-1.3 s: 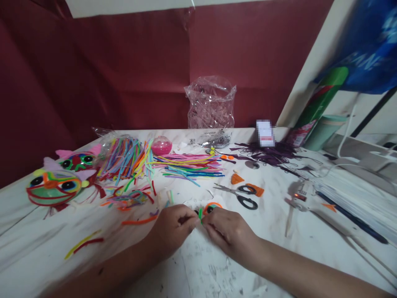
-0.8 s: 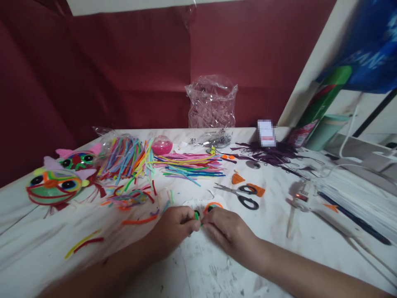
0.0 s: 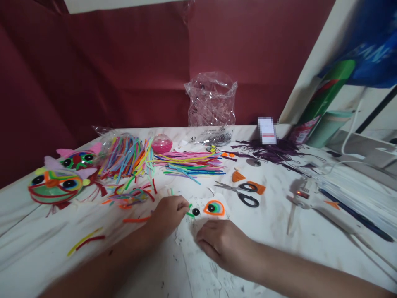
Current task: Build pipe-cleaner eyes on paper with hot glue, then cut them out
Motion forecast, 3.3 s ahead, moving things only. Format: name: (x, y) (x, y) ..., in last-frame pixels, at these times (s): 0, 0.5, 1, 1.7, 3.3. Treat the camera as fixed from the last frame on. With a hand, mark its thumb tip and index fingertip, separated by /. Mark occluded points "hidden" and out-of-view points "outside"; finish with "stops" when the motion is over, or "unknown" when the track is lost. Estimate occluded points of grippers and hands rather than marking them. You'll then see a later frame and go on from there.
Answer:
short green pipe cleaner piece: (190, 213) (193, 213) (193, 212) (192, 211) (181, 218)
white hot glue gun: (311, 199) (311, 199) (311, 199) (311, 199) (348, 195)
left hand: (186, 208)/(188, 211) (188, 213)/(194, 214) (190, 214)/(192, 214) (189, 214)/(195, 206) (206, 256)/(200, 255)
right hand: (200, 239)/(201, 252) (199, 249)/(204, 255) (199, 249)/(204, 255) (197, 250)/(203, 253) (339, 201)/(329, 202)

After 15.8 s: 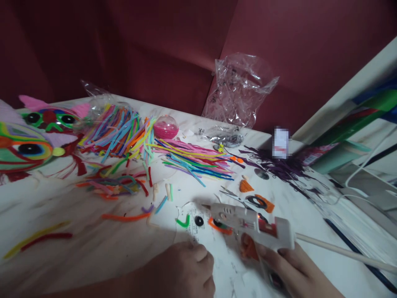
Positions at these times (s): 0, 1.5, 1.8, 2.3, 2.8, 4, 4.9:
short green pipe cleaner piece: (184, 223) (192, 215) (196, 220) stops
white hot glue gun: (261, 228) (306, 235) stops
left hand: (201, 281)/(198, 285) (192, 224)/(185, 228) (199, 225)/(196, 223) (195, 221)/(199, 218) (193, 220)/(198, 218) (191, 221)/(197, 220) (191, 220)/(195, 222)
right hand: (254, 242)/(249, 254) (231, 284)/(228, 284) (231, 280)/(224, 276) (228, 276)/(222, 272) (228, 276)/(222, 272) (229, 275)/(221, 274) (206, 220)/(199, 221)

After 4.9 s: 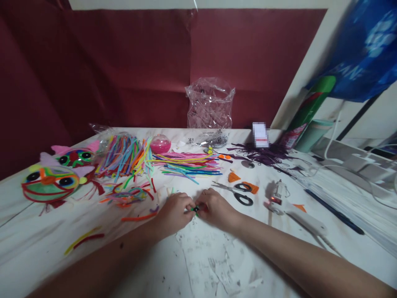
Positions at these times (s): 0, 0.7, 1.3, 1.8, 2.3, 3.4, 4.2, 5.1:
left hand: (190, 211)/(193, 213) (183, 203)/(190, 206) (180, 208)/(189, 211) (181, 211)/(190, 218) (183, 216)/(186, 224) (189, 219)/(190, 226) (189, 218)/(195, 223) (185, 211)/(195, 215)

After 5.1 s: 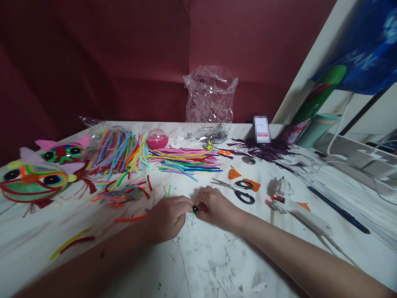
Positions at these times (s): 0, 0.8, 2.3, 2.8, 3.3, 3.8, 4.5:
left hand: (182, 211)/(193, 215) (179, 210)/(190, 217) (181, 210)/(188, 215) (183, 211)/(189, 217) (184, 211)/(188, 218) stops
right hand: (200, 210)/(196, 211) (196, 212)/(195, 208) (195, 213)/(194, 208) (195, 213)/(194, 208) (195, 213)/(194, 208) (197, 212)/(195, 209) (207, 197)/(199, 201)

